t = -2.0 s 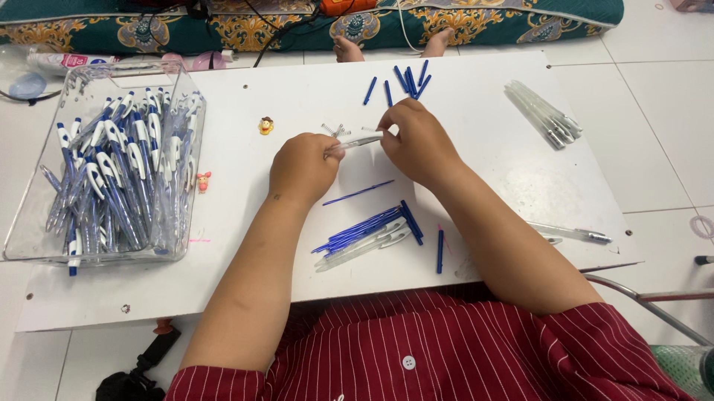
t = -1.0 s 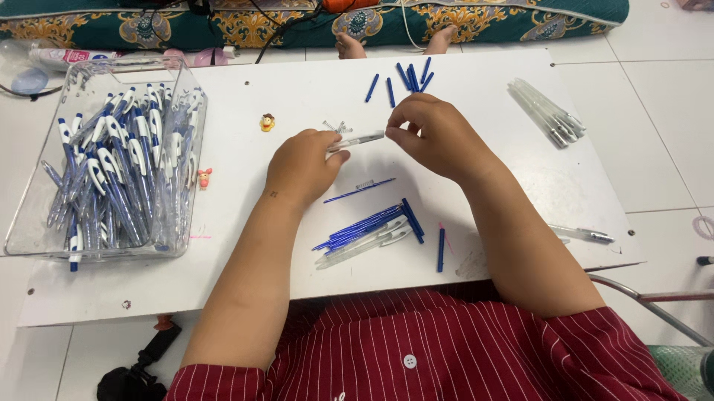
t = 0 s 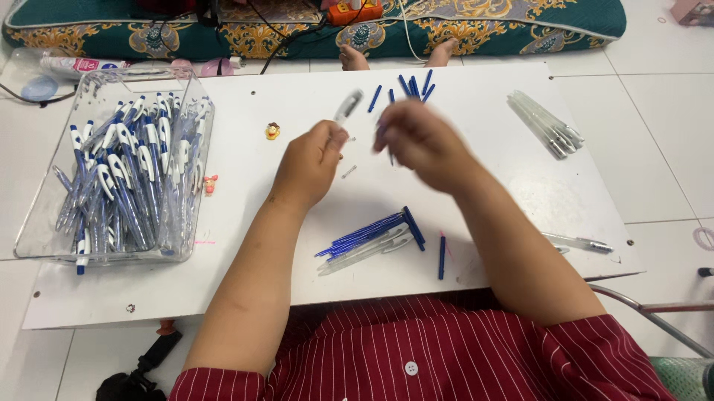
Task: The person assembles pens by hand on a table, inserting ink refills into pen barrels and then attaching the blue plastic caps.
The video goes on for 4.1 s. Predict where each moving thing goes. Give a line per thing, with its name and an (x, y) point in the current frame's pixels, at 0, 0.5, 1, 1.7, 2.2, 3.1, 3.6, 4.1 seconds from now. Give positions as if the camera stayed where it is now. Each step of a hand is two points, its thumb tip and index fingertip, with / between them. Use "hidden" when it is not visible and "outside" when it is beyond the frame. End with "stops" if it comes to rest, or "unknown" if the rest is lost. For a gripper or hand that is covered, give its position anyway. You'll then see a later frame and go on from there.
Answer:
clear pen barrel with white clip: (339, 119) (356, 137) (346, 126) (352, 135) (351, 133) (365, 145) stops
thin blue ink refill: (387, 143) (440, 86) hidden hidden hidden hidden hidden hidden
blue plastic pen cap: (414, 223) (414, 223) (414, 223) (413, 185) (410, 133) (418, 103) (409, 111) (392, 126)
left hand: (343, 131)/(345, 139) (357, 146)/(364, 148) (347, 137)/(346, 150) (352, 141)/(346, 162) (352, 144)/(347, 159) (366, 160)/(358, 172) (368, 163)/(366, 178) (362, 155)/(352, 177)
right hand: (387, 133)/(377, 120) (448, 81)/(459, 73) (397, 153)/(401, 150) (411, 168)/(414, 164) (409, 126)/(399, 112) (430, 96)/(432, 86) (412, 109)/(409, 103) (399, 119)/(390, 119)

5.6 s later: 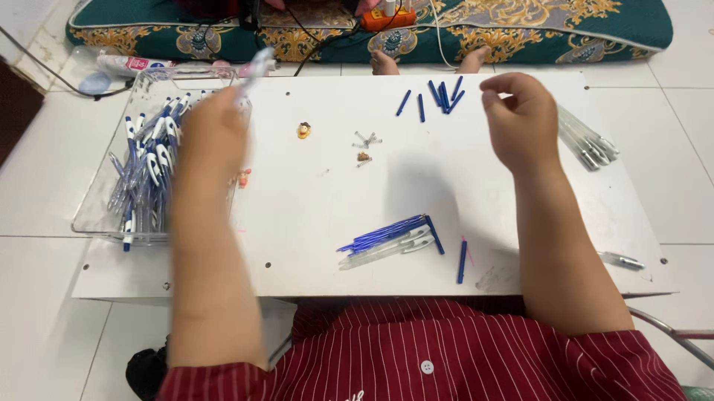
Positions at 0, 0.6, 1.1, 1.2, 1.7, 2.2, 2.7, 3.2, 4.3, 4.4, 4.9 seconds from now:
clear pen barrel with white clip: hidden hidden (530, 257) (528, 257) (470, 197) (389, 147) (338, 116) (356, 125) (360, 125) (361, 125) (365, 129)
bunch of blue ink refills: (384, 234) (384, 234) (384, 234) (384, 234) (384, 234) (384, 234) (384, 234) (384, 234) (384, 234) (384, 234) (367, 219)
clear pen barrel with white clip: (385, 245) (385, 245) (385, 245) (385, 245) (385, 245) (385, 245) (385, 245) (385, 245) (385, 245) (385, 245) (368, 231)
left hand: (230, 116)/(247, 91) (160, 117)/(132, 128) (334, 161)/(340, 147) (356, 163)/(366, 153) (369, 158)/(376, 156) (381, 155)/(388, 146) (329, 130)/(330, 100) (347, 131)/(350, 125) (351, 131)/(358, 128) (353, 132)/(362, 131) (359, 135)/(366, 133)
right hand: (489, 93)/(482, 89) (502, 100)/(498, 103) (555, 266)/(545, 238) (543, 273)/(535, 249) (478, 196)/(473, 194) (395, 148)/(392, 143) (380, 158)/(393, 103) (375, 163)/(370, 157) (402, 180)/(391, 166) (394, 239)/(380, 222) (380, 221)/(373, 217)

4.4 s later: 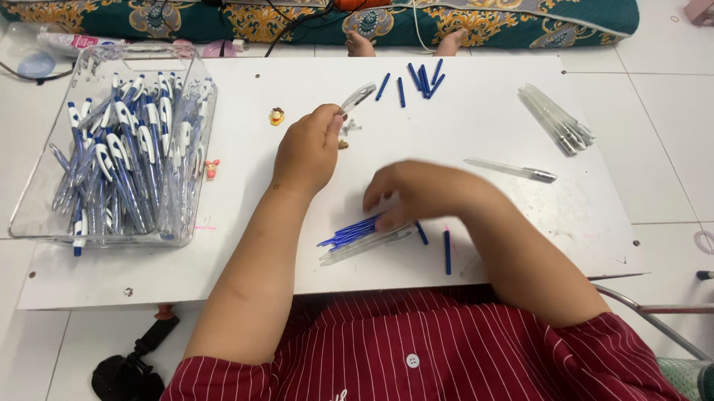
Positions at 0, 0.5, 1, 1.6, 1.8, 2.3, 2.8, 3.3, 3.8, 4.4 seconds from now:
clear pen barrel with white clip: (344, 108) (348, 113) (352, 116) (370, 125) (371, 124) (358, 119) (364, 122) (374, 126) (371, 125) (376, 130)
bunch of blue ink refills: (357, 231) (353, 208) (359, 203) stops
clear pen barrel with white clip: (364, 243) (355, 220) stops
thin blue ink refill: hidden hidden (391, 137) (439, 78) (431, 86) hidden hidden hidden hidden hidden
blue plastic pen cap: (422, 233) (422, 233) (422, 233) (422, 233) (422, 233) (418, 227) (425, 134) (432, 91) (431, 89) (410, 113)
left hand: (336, 116)/(344, 115) (343, 119)/(349, 117) (345, 121)/(350, 118) (360, 134)/(375, 135) (360, 134)/(375, 134) (349, 125)/(358, 129) (357, 126)/(365, 128) (363, 136)/(372, 143) (362, 134)/(372, 140) (368, 136)/(378, 138)
right hand: (381, 227)/(367, 210) (366, 209)/(359, 205) (389, 144)/(384, 135) (428, 85)/(425, 87) (419, 94)/(416, 92) (419, 211)/(421, 202) (421, 131)/(413, 112) (440, 86)/(439, 78) (444, 80)/(446, 75) (413, 102)/(412, 116)

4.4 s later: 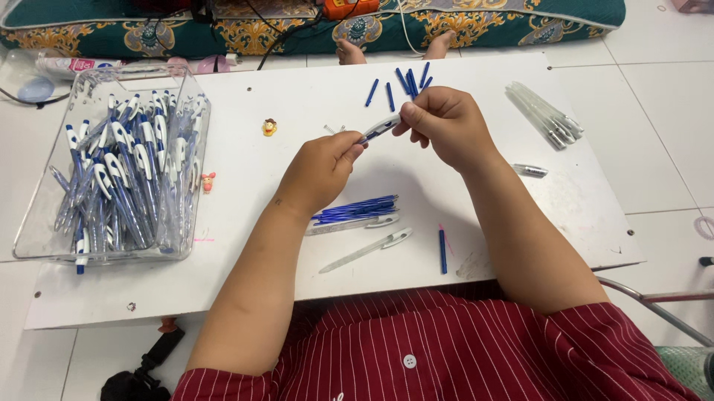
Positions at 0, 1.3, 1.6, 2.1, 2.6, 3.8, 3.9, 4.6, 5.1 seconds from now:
clear pen barrel with white clip: (367, 136) (360, 126) (136, 81) (64, 183) hidden hidden hidden hidden hidden
blue plastic pen cap: (399, 118) (392, 105) hidden hidden hidden hidden hidden hidden hidden
clear pen barrel with white clip: hidden hidden hidden hidden hidden (347, 133) (311, 115) (302, 124) (311, 130)
left hand: (359, 142)/(369, 144) (350, 139)/(355, 130) (127, 114)/(132, 90) (61, 201)/(52, 182) (77, 163)/(60, 144) (348, 131)/(357, 135) (310, 108)/(322, 105) (289, 119)/(270, 109) (300, 123)/(283, 115)
right hand: (401, 107)/(401, 120) (421, 79)/(410, 120) (452, 73)/(451, 89) (436, 104)/(435, 109) (461, 91)/(463, 103) (350, 137)/(349, 132) (338, 135)/(335, 121) (370, 139)/(365, 134) (387, 143)/(383, 144)

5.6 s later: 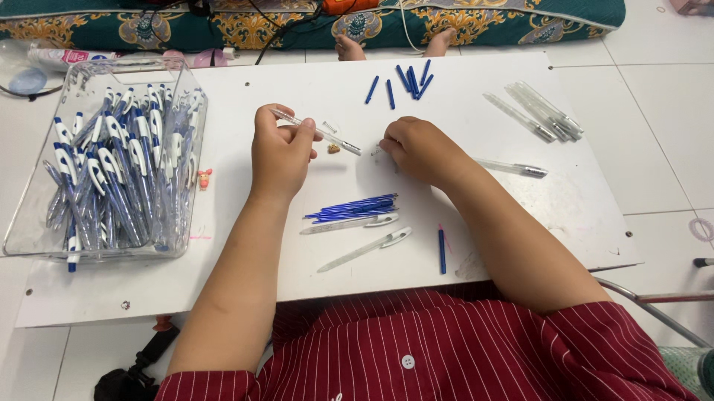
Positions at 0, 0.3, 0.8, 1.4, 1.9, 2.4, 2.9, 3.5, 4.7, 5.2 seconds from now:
clear pen barrel with white clip: (316, 131) (317, 131) (316, 125) (325, 126) (377, 121) (305, 105) (319, 115) (323, 118) (337, 127) (334, 121)
small metal spring: (376, 151) (379, 153) (376, 132) hidden hidden hidden hidden hidden hidden hidden
small metal spring: (396, 168) hidden hidden hidden (461, 169) stops
left hand: (306, 125)/(294, 114) (307, 123)/(295, 113) (305, 118)/(291, 113) (313, 114)/(299, 121) (340, 130)/(324, 108) (307, 118)/(315, 116) (317, 122)/(327, 123) (324, 124)/(332, 126) (335, 132)/(344, 137) (325, 125)/(341, 127)
right hand: (391, 141)/(388, 143) (393, 141)/(389, 144) (391, 127)/(387, 125) (377, 128)/(379, 130) (418, 105)/(418, 104) (468, 88)/(467, 74) (388, 109)/(384, 100) (363, 203)/(357, 199) (354, 198)/(346, 191) (369, 155)/(363, 155)

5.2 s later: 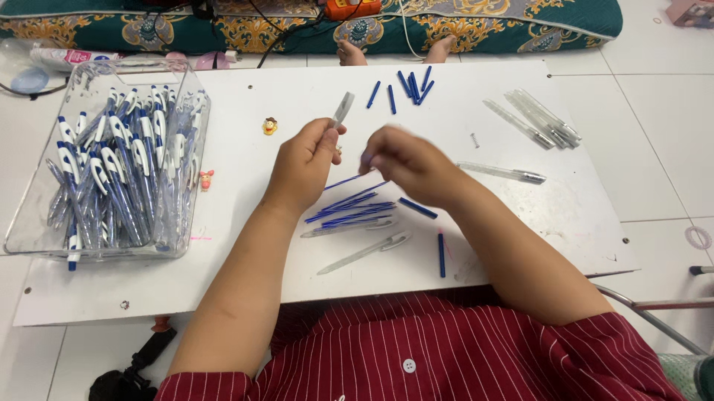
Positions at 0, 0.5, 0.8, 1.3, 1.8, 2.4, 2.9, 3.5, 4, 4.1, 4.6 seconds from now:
clear pen barrel with white clip: (336, 123) (357, 145) (360, 149) (362, 149) (350, 135) (350, 141) (358, 148) (363, 152) stops
thin blue ink refill: (357, 177) (439, 90) (426, 98) (407, 108) hidden hidden hidden hidden hidden hidden hidden
blue plastic pen cap: (392, 99) (392, 99) (392, 99) (392, 99) (392, 99) (400, 133) (403, 141) (412, 109) (412, 109) (411, 110) (409, 121)
left hand: (327, 127)/(342, 129) (352, 149)/(371, 152) (356, 152)/(374, 156) (357, 150)/(369, 149) (344, 138)/(353, 138) (348, 144)/(355, 146) (357, 150)/(364, 151) (362, 152)/(373, 154) (360, 151)/(375, 156) (359, 152)/(373, 156) (359, 169)/(374, 167)
right hand: (370, 157)/(364, 157) (443, 88)/(449, 80) (429, 96)/(433, 91) (394, 117)/(395, 104) (445, 107)/(441, 93) (408, 142)/(405, 136) (410, 144)/(408, 139) (421, 103)/(420, 91) (419, 105)/(417, 95) (419, 106)/(417, 96) (410, 110)/(402, 114)

